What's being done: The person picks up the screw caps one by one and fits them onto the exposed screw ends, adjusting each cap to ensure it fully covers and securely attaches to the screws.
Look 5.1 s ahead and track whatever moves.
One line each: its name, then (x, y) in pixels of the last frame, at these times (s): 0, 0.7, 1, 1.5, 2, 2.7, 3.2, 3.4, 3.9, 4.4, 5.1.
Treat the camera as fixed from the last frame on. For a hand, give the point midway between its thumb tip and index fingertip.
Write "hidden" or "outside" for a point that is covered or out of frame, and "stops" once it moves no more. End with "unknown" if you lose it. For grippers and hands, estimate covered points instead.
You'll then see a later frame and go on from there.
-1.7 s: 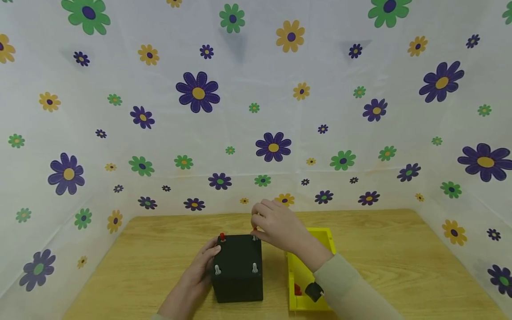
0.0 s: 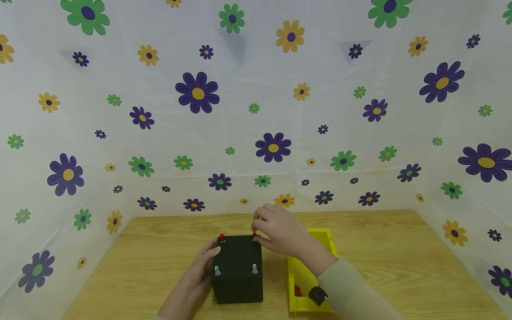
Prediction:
right hand: (246, 230) (248, 231) (248, 231) (250, 233) (252, 236) (258, 238) (265, 240) (268, 242) (274, 242) (282, 244) (290, 246)

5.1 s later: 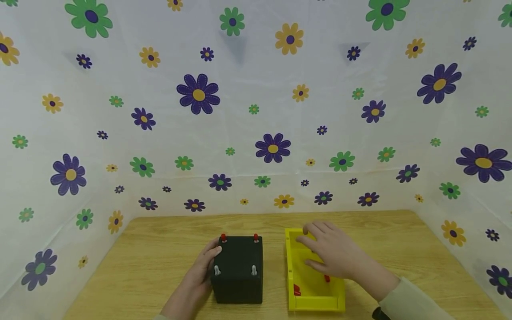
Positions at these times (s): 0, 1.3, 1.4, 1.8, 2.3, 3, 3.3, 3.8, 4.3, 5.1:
right hand: (290, 245) (299, 254) (300, 255) (301, 258) (304, 263) (304, 263) (303, 262) (305, 262) (307, 262) (310, 262)

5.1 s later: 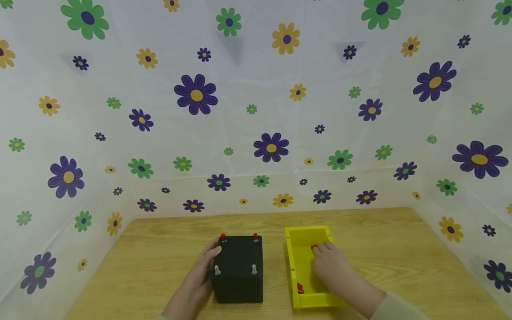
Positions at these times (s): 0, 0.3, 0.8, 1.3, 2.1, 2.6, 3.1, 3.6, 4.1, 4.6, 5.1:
right hand: (310, 261) (308, 261) (308, 256) (306, 252) (302, 251) (300, 250) (298, 249) (295, 246) (293, 245) (290, 242) (285, 243)

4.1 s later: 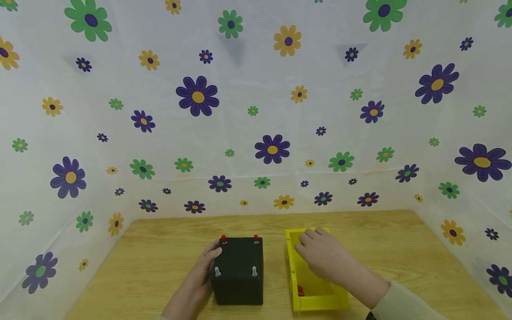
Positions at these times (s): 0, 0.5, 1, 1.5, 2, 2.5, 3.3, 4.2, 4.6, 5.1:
right hand: (294, 247) (290, 244) (285, 245) (282, 247) (276, 247) (270, 249) (265, 252) (257, 253) (254, 254) (250, 257)

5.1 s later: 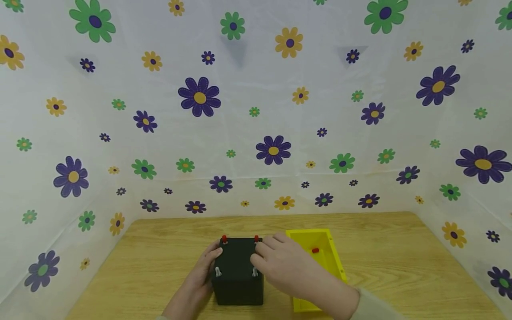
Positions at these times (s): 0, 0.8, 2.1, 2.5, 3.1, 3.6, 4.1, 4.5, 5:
right hand: (251, 257) (249, 259) (245, 265) (244, 263) (243, 264) (245, 264) (247, 263) stops

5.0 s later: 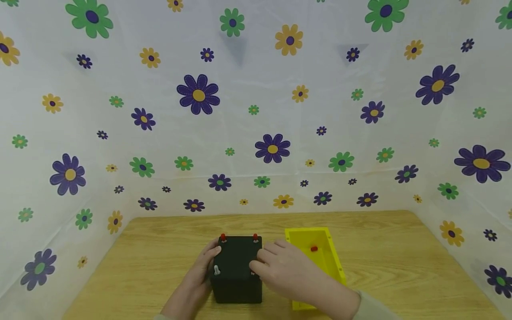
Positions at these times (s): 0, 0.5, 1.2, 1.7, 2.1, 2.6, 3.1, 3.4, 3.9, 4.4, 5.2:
right hand: (247, 264) (248, 266) (251, 258) (258, 255) (263, 253) (271, 249) (277, 251) (280, 250) (285, 248) (288, 248) (292, 248)

